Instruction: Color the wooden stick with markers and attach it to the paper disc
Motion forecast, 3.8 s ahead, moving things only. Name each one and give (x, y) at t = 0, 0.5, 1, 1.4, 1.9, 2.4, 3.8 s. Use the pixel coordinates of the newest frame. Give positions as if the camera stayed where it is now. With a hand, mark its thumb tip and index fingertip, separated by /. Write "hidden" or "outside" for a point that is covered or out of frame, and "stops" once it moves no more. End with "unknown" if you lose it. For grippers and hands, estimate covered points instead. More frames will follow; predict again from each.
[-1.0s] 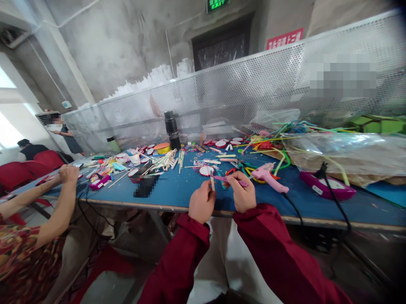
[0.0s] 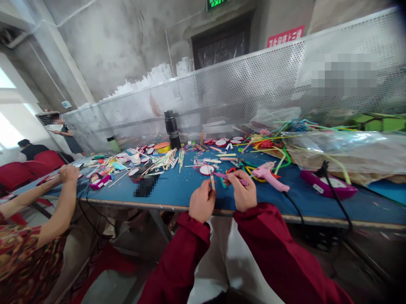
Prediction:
pink marker: (230, 178) (230, 178) (230, 179) (230, 178) (230, 178) (230, 178) (238, 174)
right hand: (228, 174)/(228, 179) (228, 174)/(229, 179) (228, 174)/(228, 179) (228, 174)/(228, 179) (228, 174)/(228, 179) (229, 174)/(229, 179) (235, 171)/(235, 170)

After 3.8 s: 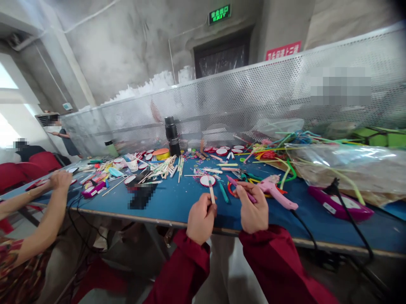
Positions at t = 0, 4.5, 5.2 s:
pink marker: (241, 189) (217, 173) (217, 173)
white marker with purple end: (214, 171) (221, 152) (224, 177)
left hand: (213, 206)/(216, 201) (211, 197)/(216, 202) (212, 199)/(214, 200)
right hand: (239, 186)/(238, 184) (227, 150)/(232, 153) (233, 179)/(236, 183)

